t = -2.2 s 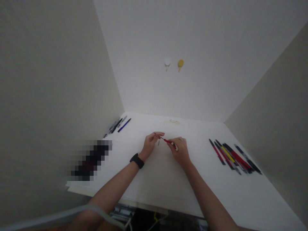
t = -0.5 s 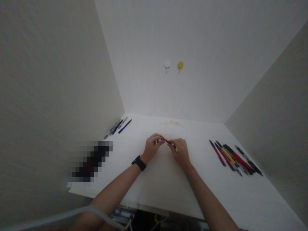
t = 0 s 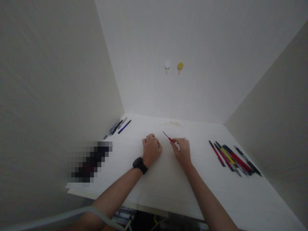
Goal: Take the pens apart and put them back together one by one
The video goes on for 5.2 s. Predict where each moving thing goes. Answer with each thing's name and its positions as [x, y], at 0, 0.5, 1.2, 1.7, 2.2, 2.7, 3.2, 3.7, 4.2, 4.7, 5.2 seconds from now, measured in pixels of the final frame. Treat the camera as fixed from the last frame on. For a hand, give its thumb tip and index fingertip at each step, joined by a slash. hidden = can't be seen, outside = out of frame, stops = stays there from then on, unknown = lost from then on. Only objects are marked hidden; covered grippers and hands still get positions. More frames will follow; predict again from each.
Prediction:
black pen grip with red tip: hidden hidden [153, 141] [153, 141] [153, 141] [153, 141] [153, 141] [154, 141] [154, 137] stops
left hand: [160, 144]/[158, 144] [155, 136]/[156, 136] [150, 133]/[152, 134] [152, 134]/[154, 135] [156, 135]/[155, 134] [160, 137]/[158, 136] [158, 135]/[158, 134] [154, 141]/[155, 139] [153, 133]/[152, 134] [151, 132]/[150, 137] [152, 132]/[150, 137]

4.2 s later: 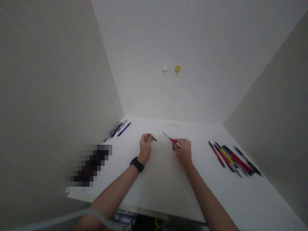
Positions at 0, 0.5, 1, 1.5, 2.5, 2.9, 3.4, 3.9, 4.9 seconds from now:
red pen barrel with refill: [174, 142] [172, 144] [172, 145] [172, 145] [170, 147] [166, 152] stops
black pen grip with red tip: [154, 139] [152, 136] [153, 137] [155, 138] [162, 142] stops
left hand: [152, 135]/[151, 136] [151, 134]/[149, 138] [151, 134]/[150, 139] [153, 135]/[150, 139] [161, 140]/[159, 141] [159, 138]/[160, 139] [160, 139]/[160, 141] [161, 139]/[160, 142] [160, 139]/[157, 141]
right hand: [173, 142]/[173, 141] [170, 144]/[170, 144] [170, 144]/[169, 144] [169, 145]/[169, 145] [169, 146]/[167, 148] [164, 148]/[165, 149] [165, 149]/[165, 149] [162, 152]/[163, 157] [161, 153]/[164, 156]

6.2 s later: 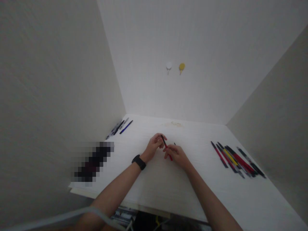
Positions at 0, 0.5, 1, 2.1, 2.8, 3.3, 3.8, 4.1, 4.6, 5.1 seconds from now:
red pen barrel with refill: [168, 151] [170, 148] [166, 142] [163, 139] [162, 139] [161, 139] [161, 139] [159, 137] [161, 139] [162, 140]
black pen grip with red tip: [163, 140] [162, 141] [156, 136] [152, 135] [152, 135] [150, 135] [151, 134] [149, 134] [151, 135] [152, 135]
black pen cap with clip: [175, 144] [175, 144] [175, 144] [179, 142] [177, 140] [178, 139] [176, 138] [175, 138] [172, 141] [170, 143]
left hand: [164, 138]/[164, 140] [164, 140]/[163, 141] [156, 134]/[154, 137] [152, 131]/[150, 137] [151, 131]/[150, 138] [149, 131]/[150, 139] [150, 131]/[149, 139] [149, 131]/[148, 138] [151, 131]/[150, 139] [153, 132]/[151, 140]
right hand: [165, 149]/[164, 153] [166, 149]/[166, 155] [182, 139]/[180, 144] [180, 142]/[178, 140] [176, 140]/[176, 143] [176, 141]/[176, 142] [177, 141]/[176, 139] [176, 141]/[175, 141] [173, 143]/[172, 143] [171, 145]/[171, 144]

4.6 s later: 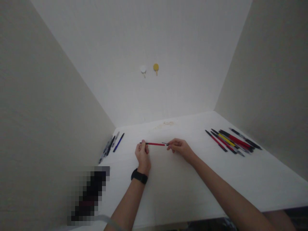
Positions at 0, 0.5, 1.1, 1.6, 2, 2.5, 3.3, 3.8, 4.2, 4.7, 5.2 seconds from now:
red pen barrel with refill: [157, 144] [158, 145] [157, 147] [165, 154] [169, 151] [209, 141] [220, 145] stops
black pen grip with red tip: [145, 143] [147, 143] [147, 143] [156, 145] [160, 141] [204, 134] [210, 136] stops
black pen cap with clip: [167, 144] [166, 147] [164, 150] [172, 162] [175, 158] [197, 157] [230, 155] stops
blue pen barrel with black cap: [119, 142] [119, 142] [119, 142] [119, 142] [119, 142] [119, 142] [119, 142] [119, 142] [119, 142] [120, 143] [128, 142]
black pen grip with blue tip: [123, 135] [123, 135] [123, 135] [123, 135] [123, 135] [123, 135] [123, 135] [123, 135] [123, 135] [125, 136] [133, 136]
left hand: [144, 140]/[145, 148] [146, 140]/[146, 148] [146, 140]/[149, 148] [156, 142]/[158, 147] [154, 140]/[161, 141] [153, 141]/[162, 145] [151, 140]/[162, 147] [145, 142]/[141, 146] [131, 139]/[126, 142] [128, 141]/[124, 143] [125, 147]/[127, 144]
right hand: [169, 146]/[169, 145] [167, 148]/[168, 147] [166, 153]/[167, 153] [165, 152]/[166, 155] [165, 149]/[168, 151] [210, 143]/[210, 143] [185, 146]/[186, 147] [179, 141]/[183, 146] stops

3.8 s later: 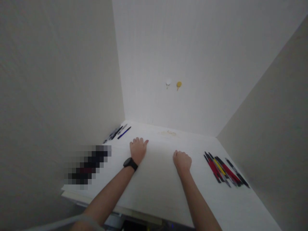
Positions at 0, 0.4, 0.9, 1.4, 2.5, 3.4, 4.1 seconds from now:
blue pen barrel with black cap: [124, 133] [124, 133] [126, 133] [133, 135] [166, 146] [163, 159] [164, 161]
black pen grip with blue tip: [129, 128] [129, 128] [131, 129] [138, 132] [170, 141] [159, 146] [160, 149]
left hand: [147, 140]/[143, 142] [137, 133]/[131, 134] [133, 135]/[129, 134] [130, 138]/[131, 136] [163, 148]/[160, 148] [159, 145]/[163, 144] [159, 145]/[160, 149]
right hand: [177, 151]/[178, 157] [177, 152]/[178, 157] [177, 152]/[178, 157] [177, 152]/[178, 157] [172, 146]/[168, 145] [163, 154]/[159, 158] [160, 159]/[161, 159]

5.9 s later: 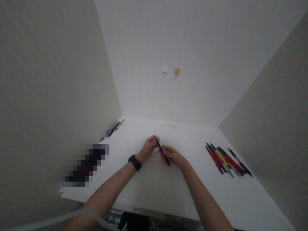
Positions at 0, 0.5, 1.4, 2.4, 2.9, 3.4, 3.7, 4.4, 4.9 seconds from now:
blue pen barrel with black cap: [164, 155] [164, 156] [168, 159] [169, 157] stops
black pen grip with blue tip: [157, 142] [158, 143] [150, 136] hidden hidden hidden hidden hidden hidden
left hand: [156, 140]/[158, 143] [157, 139]/[158, 142] [150, 133]/[152, 134] [147, 141]/[147, 141] [157, 139]/[158, 140] [161, 144]/[160, 146] [157, 139]/[157, 141] [153, 138]/[154, 137] [155, 147]/[156, 146]
right hand: [162, 152]/[159, 153] [161, 154]/[163, 154] [162, 148]/[161, 154] [165, 145]/[163, 150] [164, 147]/[164, 153] [163, 149]/[163, 155] [162, 149]/[163, 155] [164, 147]/[164, 153] [165, 148]/[165, 153]

